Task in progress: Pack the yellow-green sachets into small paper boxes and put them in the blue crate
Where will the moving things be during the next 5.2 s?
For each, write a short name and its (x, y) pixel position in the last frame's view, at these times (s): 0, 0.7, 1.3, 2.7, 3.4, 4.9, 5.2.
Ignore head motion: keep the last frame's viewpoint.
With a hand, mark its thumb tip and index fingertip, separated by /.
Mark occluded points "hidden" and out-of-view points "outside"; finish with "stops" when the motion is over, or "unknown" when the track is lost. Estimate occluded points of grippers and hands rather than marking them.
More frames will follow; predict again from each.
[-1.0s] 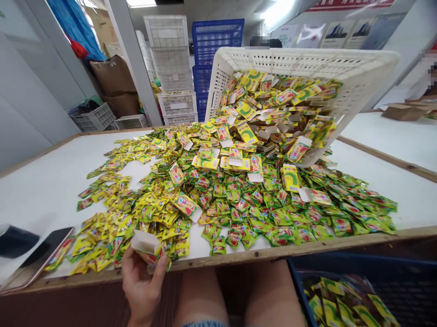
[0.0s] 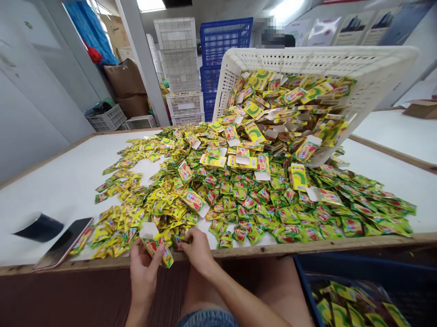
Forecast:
small yellow-green paper box: (156, 245) (211, 244) (229, 245) (232, 225) (235, 227) (240, 224) (244, 224)
bunch of yellow-green sachets: (180, 242) (239, 224) (248, 222) (261, 217) (237, 217) hidden hidden
left hand: (161, 246)/(148, 232) (208, 232)/(217, 226) (232, 236)/(237, 226) (243, 233)/(234, 215) (249, 231)/(243, 222) (249, 229)/(246, 219) (243, 228)/(231, 212)
right hand: (183, 244)/(185, 243) (239, 224)/(244, 227) (240, 224)/(239, 217) (263, 216)/(264, 209) (245, 220)/(240, 218) (246, 223)/(244, 217) (253, 222)/(255, 218)

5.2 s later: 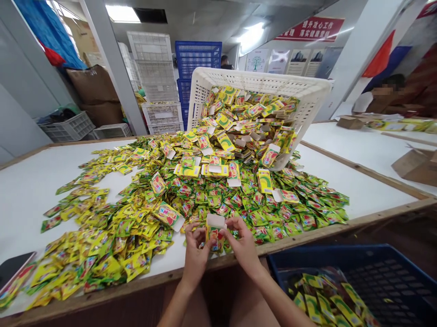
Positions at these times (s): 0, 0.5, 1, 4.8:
small yellow-green paper box: (215, 233) (210, 239) (211, 243) hidden
small yellow-green paper box: (170, 217) (170, 217) (170, 217) (203, 226)
left hand: (214, 238)/(203, 223) (206, 235)/(206, 230) (207, 236)/(209, 233) unknown
right hand: (223, 230)/(225, 226) (216, 228)/(214, 231) (213, 234)/(212, 231) (222, 231)/(218, 228)

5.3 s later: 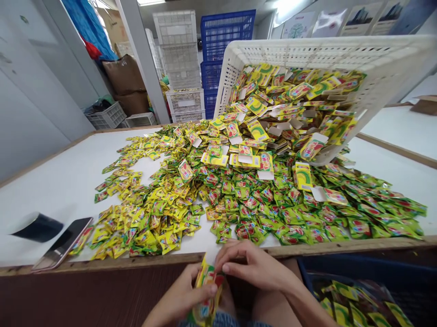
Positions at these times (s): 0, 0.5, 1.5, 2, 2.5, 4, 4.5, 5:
small yellow-green paper box: (207, 291) (196, 274) (199, 239) (200, 243) (202, 246) (212, 244) (222, 234) (223, 231)
bunch of yellow-green sachets: hidden (199, 213) (224, 218) (233, 224) (239, 224) (232, 224) (242, 208) (225, 217)
left hand: (217, 285)/(219, 263) (204, 265)/(207, 258) (204, 232)/(206, 222) (206, 235)/(209, 225) (209, 241)/(213, 231) (216, 236)/(214, 226) (231, 234)/(230, 232) (236, 238)/(233, 236)
right hand: (222, 264)/(215, 269) (201, 214)/(196, 209) (216, 219)/(216, 216) (229, 222)/(229, 227) (232, 226)/(231, 223) (226, 225)/(227, 218) (241, 211)/(239, 206) (235, 222)/(231, 223)

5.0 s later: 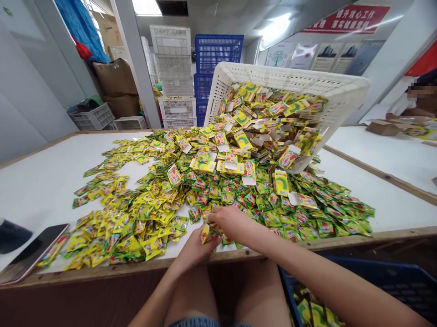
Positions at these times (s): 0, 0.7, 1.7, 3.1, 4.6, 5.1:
small yellow-green paper box: (174, 175) (174, 175) (174, 175) (174, 175) (177, 173) (191, 209)
left hand: (220, 239)/(218, 238) (221, 240)/(219, 240) (221, 232)/(219, 232) (205, 228)/(205, 219) (186, 178)/(170, 169) (188, 195)/(181, 185)
right hand: (220, 224)/(216, 225) (222, 232)/(217, 229) (213, 227)/(205, 219) (214, 226)/(210, 220) unknown

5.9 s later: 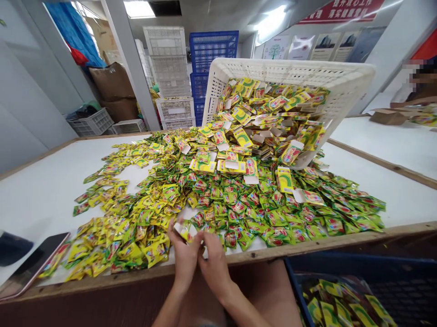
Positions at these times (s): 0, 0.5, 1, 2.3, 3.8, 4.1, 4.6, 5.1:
small yellow-green paper box: (187, 232) (180, 236) (186, 238) (200, 238) (204, 232) stops
left hand: (194, 227)/(173, 216) (185, 226)/(179, 218) (190, 228)/(187, 217) (210, 230)/(210, 230) (214, 237)/(213, 226) (214, 235)/(213, 225) (214, 236)/(213, 223) (208, 230)/(202, 220)
right hand: (200, 246)/(196, 238) (210, 213)/(207, 211) (212, 220)/(208, 217) (208, 215)/(202, 213) (210, 226)/(211, 222) (210, 224)/(212, 221) (211, 227)/(212, 227) (213, 230)/(211, 221)

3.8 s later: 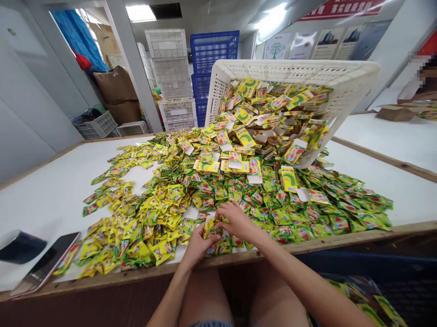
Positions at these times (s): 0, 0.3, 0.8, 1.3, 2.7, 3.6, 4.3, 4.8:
small yellow-green paper box: (255, 169) (255, 169) (255, 169) (255, 169) (255, 169) (255, 169) (200, 242) (179, 235)
left hand: (220, 236)/(218, 225) (219, 234)/(218, 224) (220, 235)/(218, 222) (213, 230)/(207, 220) (205, 236)/(205, 229) (202, 236)/(203, 232) (205, 246)/(205, 230) (187, 237)/(185, 227)
right hand: (215, 226)/(217, 222) (215, 224)/(217, 221) (216, 227)/(217, 226) (218, 230)/(216, 221) (212, 234)/(209, 232) (256, 181)/(258, 177) (208, 225)/(204, 231) (196, 226)/(197, 212)

